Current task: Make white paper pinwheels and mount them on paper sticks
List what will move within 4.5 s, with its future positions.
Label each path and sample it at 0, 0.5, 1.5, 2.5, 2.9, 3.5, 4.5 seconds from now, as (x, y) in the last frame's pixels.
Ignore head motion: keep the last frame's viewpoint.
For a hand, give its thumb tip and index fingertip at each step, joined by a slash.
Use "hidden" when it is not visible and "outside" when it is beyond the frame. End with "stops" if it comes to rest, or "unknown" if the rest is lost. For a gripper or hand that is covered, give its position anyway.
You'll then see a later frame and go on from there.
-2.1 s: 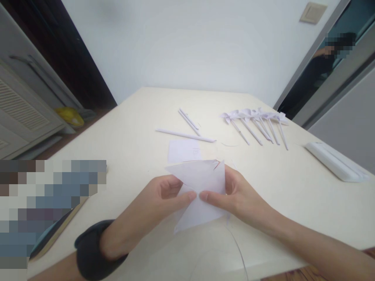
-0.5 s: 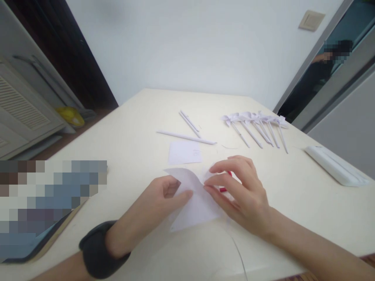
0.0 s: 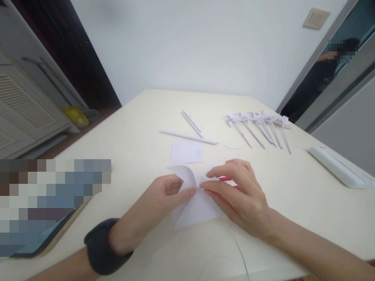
left hand: (200, 189)/(203, 192) (207, 184)/(201, 195) (196, 182)/(190, 193) (201, 195)/(205, 197) (200, 196)/(202, 201) (200, 187)/(204, 182) (198, 190)/(203, 181)
right hand: (214, 186)/(206, 187) (212, 188)/(204, 191) (218, 187)/(199, 185) (206, 191)/(207, 185) (206, 192)/(208, 186) (214, 184)/(214, 176) (209, 194)/(207, 195)

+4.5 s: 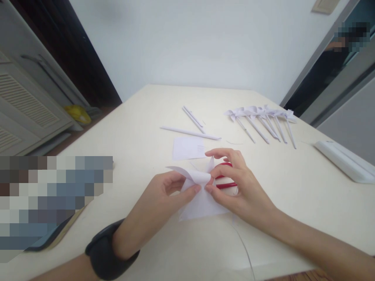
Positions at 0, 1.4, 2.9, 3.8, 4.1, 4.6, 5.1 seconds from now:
white paper pinwheel head: (200, 188) (199, 188) (201, 194) (195, 181) (196, 180) (195, 177) (198, 183)
left hand: (200, 186)/(206, 177) (204, 186)/(209, 176) (199, 193)/(207, 190) (188, 180)/(197, 174) (192, 174)/(195, 178) (190, 172)/(200, 167) (196, 182)/(204, 172)
right hand: (212, 189)/(210, 191) (212, 190)/(211, 191) (208, 192)/(210, 183) (226, 203)/(223, 194) (226, 201)/(226, 193) (228, 185)/(229, 194) (224, 190)/(225, 193)

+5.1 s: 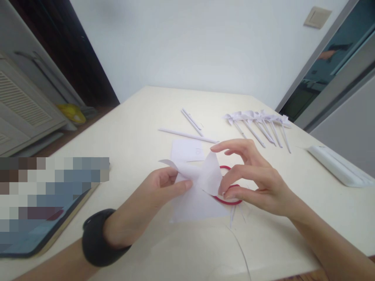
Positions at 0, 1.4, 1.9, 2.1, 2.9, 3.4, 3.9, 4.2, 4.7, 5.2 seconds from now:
left hand: (195, 185)/(203, 175) (196, 184)/(201, 175) (192, 177)/(195, 172) (195, 179)/(198, 171) (195, 193)/(205, 181) (196, 193)/(204, 180) (197, 192)/(205, 182) (197, 194)/(205, 184) (197, 195)/(200, 196) (197, 197)/(202, 198)
right hand: (222, 194)/(223, 196) (208, 187)/(206, 164) (218, 177)/(205, 166) (219, 188)/(206, 170) (208, 205)/(207, 186) (206, 198)/(203, 189) (205, 200)/(204, 191) (205, 202)/(205, 192) (204, 201)/(207, 195) (204, 203)/(208, 195)

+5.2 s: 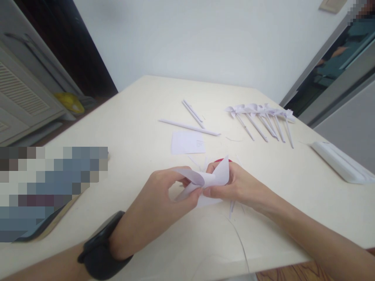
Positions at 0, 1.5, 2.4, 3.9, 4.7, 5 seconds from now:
white paper pinwheel head: (204, 181) (197, 172) stops
left hand: (198, 188)/(202, 190) (197, 174)/(202, 170) (193, 179)/(199, 179) (198, 183)/(200, 186) (199, 179)/(208, 171) (197, 176)/(202, 169)
right hand: (204, 194)/(208, 186) (198, 204)/(194, 211) (204, 181)/(203, 188) (206, 184)/(207, 191) (205, 181)/(206, 190) (229, 146)/(227, 150)

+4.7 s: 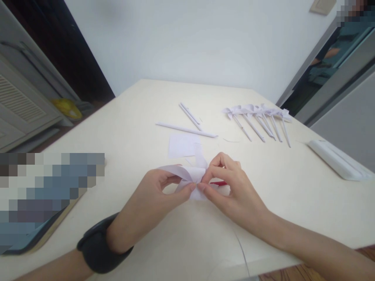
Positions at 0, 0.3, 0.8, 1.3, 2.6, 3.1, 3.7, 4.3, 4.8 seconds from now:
white paper pinwheel head: (194, 176) (195, 177) (194, 181) (195, 183) (189, 193) stops
short rolled paper stick: (190, 113) (190, 113) (190, 112) hidden (217, 126) stops
left hand: (197, 182)/(205, 174) (194, 179)/(199, 172) (195, 184)/(205, 176) (196, 187)/(208, 181) (191, 193)/(196, 195) (194, 193)/(200, 189) (193, 193)/(198, 193) (194, 195)/(196, 197) (193, 196)/(194, 199)
right hand: (203, 184)/(204, 193) (226, 148)/(224, 152) (204, 123)/(205, 119) unknown

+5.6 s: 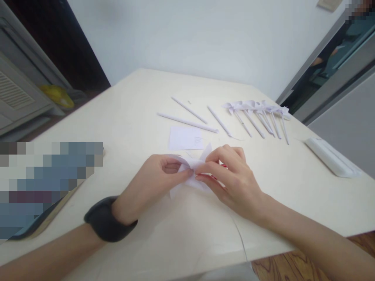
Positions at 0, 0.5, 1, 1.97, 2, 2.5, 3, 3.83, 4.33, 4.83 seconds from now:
white paper pinwheel head: (192, 169) (194, 168) (195, 161) (202, 164) (201, 165) (202, 163) (286, 90) (276, 100) (253, 114) (270, 120)
long rolled paper stick: (187, 123) (187, 123) (187, 123) (187, 123) (187, 123) (187, 123) (187, 123) (179, 117) (198, 176) hidden
left hand: (194, 173)/(199, 168) (193, 171)/(203, 168) (193, 158)/(201, 160) (197, 175)/(207, 165) (197, 175)/(206, 166) (195, 173)/(193, 157) (192, 123)/(196, 120) (190, 121)/(194, 128) (195, 195)/(231, 190) unknown
right hand: (203, 172)/(200, 175) (202, 171)/(202, 175) (212, 160)/(213, 163) (205, 169)/(220, 129) (205, 169)/(216, 131) (203, 168)/(203, 162) (292, 96)/(282, 96) (284, 105)/(275, 106) (256, 117)/(247, 119) (270, 123)/(259, 119)

